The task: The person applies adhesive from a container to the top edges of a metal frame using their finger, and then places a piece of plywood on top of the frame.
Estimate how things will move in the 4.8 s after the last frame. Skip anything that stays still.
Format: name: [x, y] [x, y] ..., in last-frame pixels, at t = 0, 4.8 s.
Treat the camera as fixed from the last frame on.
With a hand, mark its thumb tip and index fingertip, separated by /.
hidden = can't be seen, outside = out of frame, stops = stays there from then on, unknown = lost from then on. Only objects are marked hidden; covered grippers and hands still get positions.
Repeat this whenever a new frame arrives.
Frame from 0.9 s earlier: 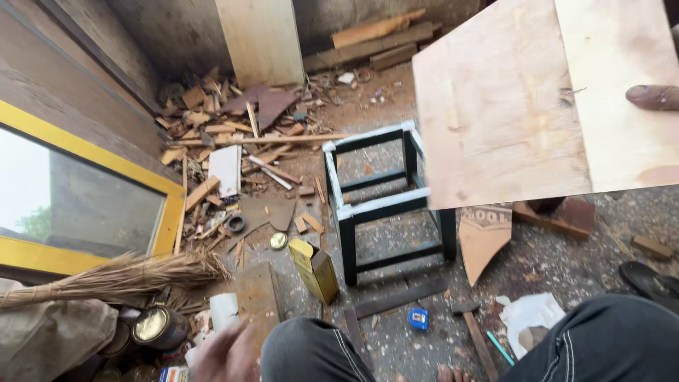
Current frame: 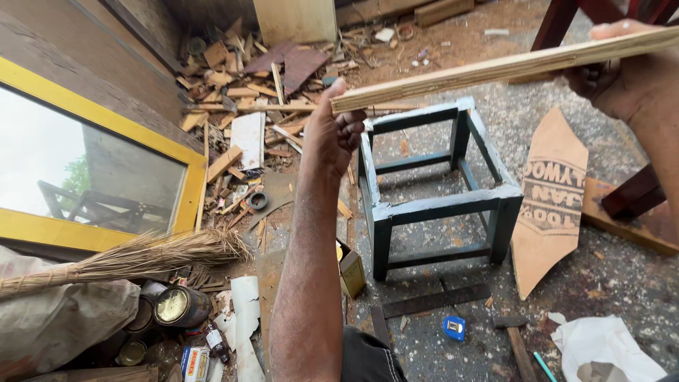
square plywood panel: [509, 67] [437, 140]
left hand: [337, 83]/[349, 100] [354, 152]/[355, 169]
right hand: [601, 39]/[596, 45] [529, 117]/[527, 116]

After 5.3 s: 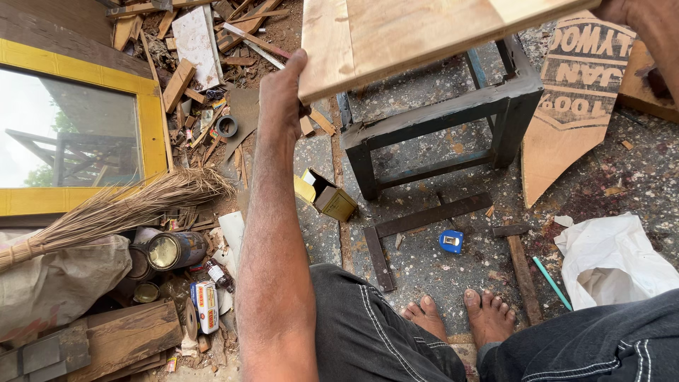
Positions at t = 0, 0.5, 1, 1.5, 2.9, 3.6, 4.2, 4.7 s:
square plywood panel: [430, 21] [336, 39] [367, 71] [441, 79] [417, 55] [417, 47] stops
left hand: [299, 58]/[309, 79] [276, 41]/[279, 49] [298, 87]/[302, 99] [334, 124]/[332, 133] [334, 118]/[337, 126] [333, 100]/[339, 107] [338, 90]/[334, 98] [315, 66]/[340, 68]
right hand: [540, 20]/[544, 10] [529, 46]/[538, 30] [516, 48]/[526, 30] [503, 67]/[518, 42] [535, 44]/[545, 0] [513, 32]/[520, 30] [525, 26]/[530, 23] [520, 32]/[519, 32]

